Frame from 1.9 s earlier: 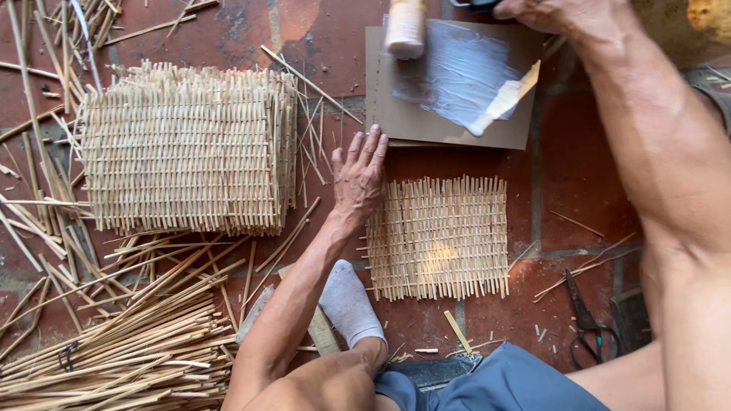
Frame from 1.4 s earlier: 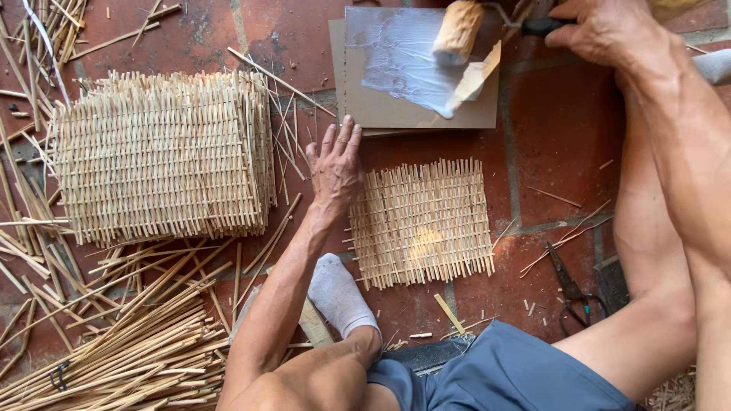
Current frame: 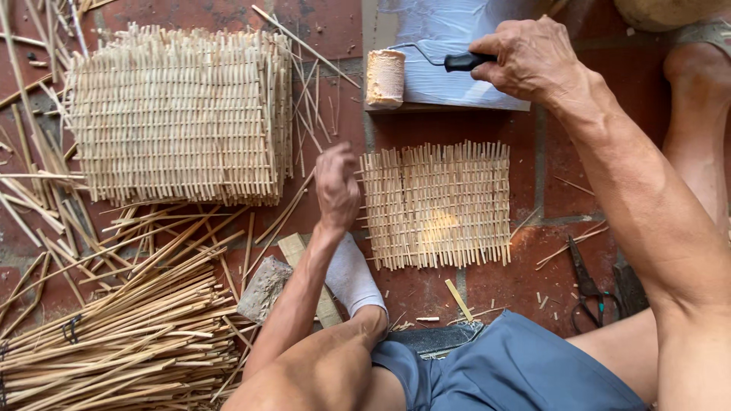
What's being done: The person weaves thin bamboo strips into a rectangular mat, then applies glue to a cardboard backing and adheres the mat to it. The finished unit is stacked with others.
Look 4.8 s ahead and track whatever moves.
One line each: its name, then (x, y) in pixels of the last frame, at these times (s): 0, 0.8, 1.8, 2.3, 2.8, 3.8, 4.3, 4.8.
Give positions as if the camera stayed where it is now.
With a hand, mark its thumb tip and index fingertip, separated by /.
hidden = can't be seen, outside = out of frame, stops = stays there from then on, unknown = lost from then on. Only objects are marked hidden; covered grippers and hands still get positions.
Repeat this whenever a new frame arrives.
small paint roller with black handle: (385, 79) (493, 83) (500, 81) (437, 79) (403, 61) (399, 1) (547, 18) (529, 95)
left hand: (343, 164)/(356, 158) (390, 237)/(396, 222) (390, 236)/(397, 220) (394, 236)/(399, 222) (398, 238)/(401, 223) (384, 242)/(393, 228) (380, 243)/(390, 231) (380, 244)/(389, 233)
right hand: (472, 75)/(469, 48) (589, 100)/(596, 77) (586, 93)/(593, 74) (501, 132)/(500, 115) (430, 140)/(436, 136) (465, 40)/(478, 34) (632, 58)/(645, 47) (525, 172)/(526, 174)

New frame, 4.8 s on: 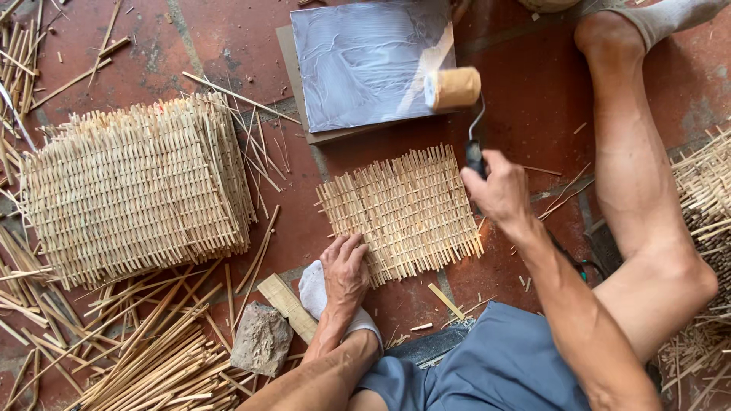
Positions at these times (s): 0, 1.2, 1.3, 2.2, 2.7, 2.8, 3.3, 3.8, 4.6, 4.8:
small paint roller with black handle: (453, 89) (398, 88) (397, 115) (309, 48) (533, 1) (672, 17) outside hidden hidden hidden
left hand: (358, 259)/(364, 246) (360, 255)/(366, 242) (361, 256)/(366, 242) (367, 250)/(367, 237) (370, 251)/(369, 236) (378, 256)/(371, 235) (387, 257)/(374, 220) (343, 243)/(333, 221) (278, 54)/(276, 35) (293, 56)/(283, 36)
right hand: (469, 160)/(473, 161) (416, 166)/(420, 166) (418, 187)/(423, 189) (352, 120)/(366, 121) (553, 129)/(566, 120) (651, 72)/(659, 57) (702, 1)/outside (471, 191)/(473, 177) (453, 41)/(448, 30) (451, 50)/(441, 39)

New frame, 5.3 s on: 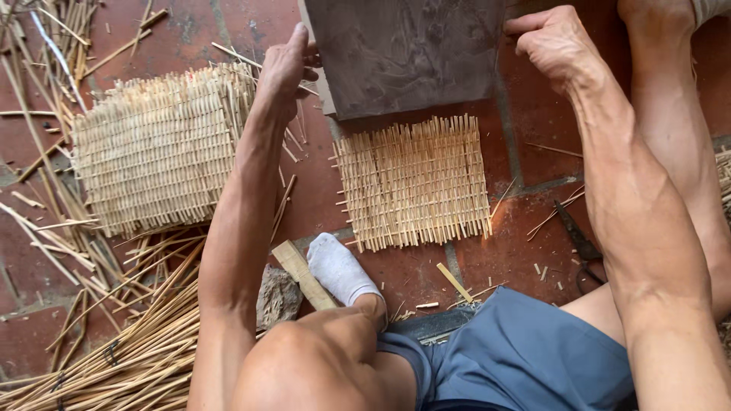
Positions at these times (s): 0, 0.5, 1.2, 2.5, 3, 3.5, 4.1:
rectangular cardboard sheet: (405, 51) (412, 132) (409, 184) (417, 177) stops
left hand: (301, 16)/(327, 43) (288, 155)/(283, 134) (339, 221)/(334, 204) (345, 213)/(350, 187) (339, 213)/(350, 187) (391, 219)/(388, 196) (385, 226)/(380, 205)
right hand: (520, 49)/(502, 21) (523, 117)/(505, 118) (486, 199)/(481, 172) (497, 182)/(487, 157) (490, 165)/(488, 154) (490, 164)/(491, 159) (469, 187)/(475, 172)

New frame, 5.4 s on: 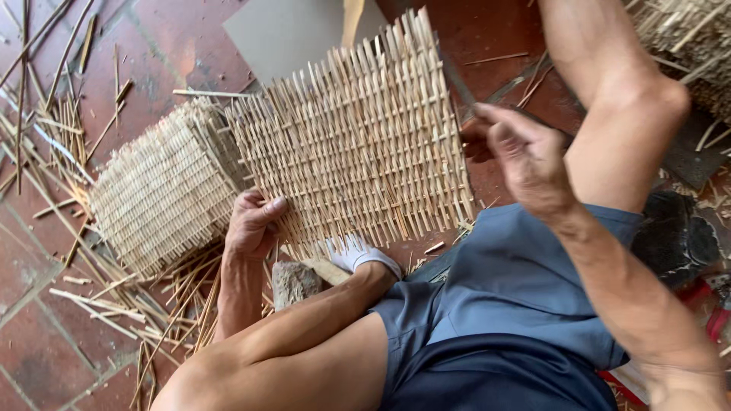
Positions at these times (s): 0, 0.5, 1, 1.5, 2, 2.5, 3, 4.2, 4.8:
woven bamboo mat: (352, 143) (365, 157) (371, 158) (385, 163) (388, 165) (385, 157) (416, 136) outside outside
left hand: (282, 201)/(282, 194) (306, 217)/(306, 202) (312, 218)/(312, 207) (317, 215)/(314, 199) (312, 206)/(317, 203) (315, 199)/(319, 191) (319, 170)/(326, 153) outside outside
right hand: (483, 145)/(477, 107) (457, 160)/(467, 124) (463, 161)/(479, 128) (471, 163)/(491, 131) (469, 161)/(484, 135) (471, 153)/(482, 129) (519, 151)/(549, 103) outside outside

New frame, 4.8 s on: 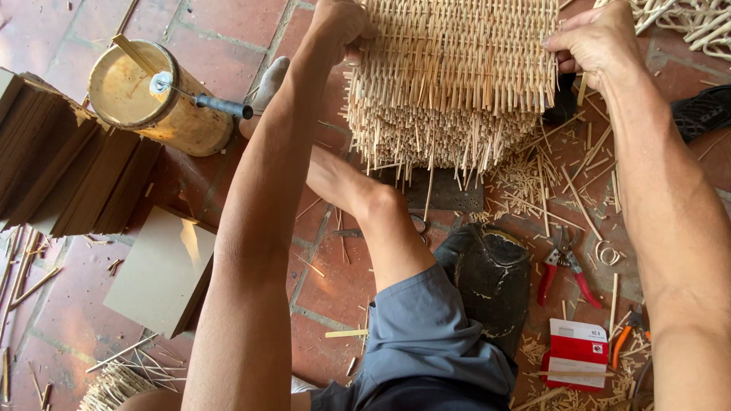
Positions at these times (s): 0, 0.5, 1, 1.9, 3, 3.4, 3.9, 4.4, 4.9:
left hand: (382, 24)/(380, 27) (379, 28)/(379, 31) (414, 20)/(417, 4) (465, 36)/(447, 3) (465, 41)/(449, 7) (460, 34)/(442, 1) (457, 11)/outside (292, 109)/(287, 87) (290, 317)/(284, 298)
right hand: (552, 40)/(559, 28) (542, 46)/(551, 35) (538, 49)/(525, 12) (458, 30)/outside (468, 40)/(471, 12) (466, 36)/(471, 7) (465, 24)/outside unknown

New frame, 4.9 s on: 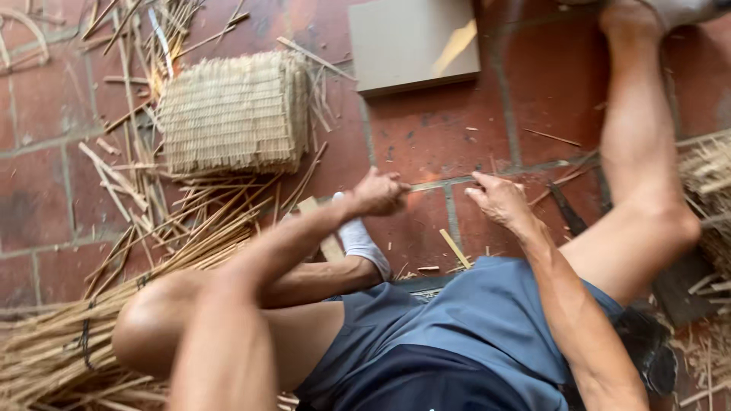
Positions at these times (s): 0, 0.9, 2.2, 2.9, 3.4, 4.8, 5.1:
woven bamboo mat: (226, 116) (226, 116) (236, 112) (280, 130) (432, 176) (430, 184) (430, 185)
short flat bamboo stick: (455, 249) (455, 249) (455, 249) (455, 249) (455, 249) (489, 120) (488, 118)
left hand: (402, 203)/(412, 186) (348, 166)/(344, 166) (165, 107)/(181, 124) (187, 149)/(186, 142) (356, 193)/(367, 183) (488, 235)/(500, 203) (488, 235)/(501, 203)
right hand: (471, 186)/(477, 170) (572, 128)/(577, 121) (290, 112)/(288, 111) (404, 119)/(396, 116) (512, 200)/(509, 195) (488, 111)/(488, 121) (490, 108)/(492, 121)

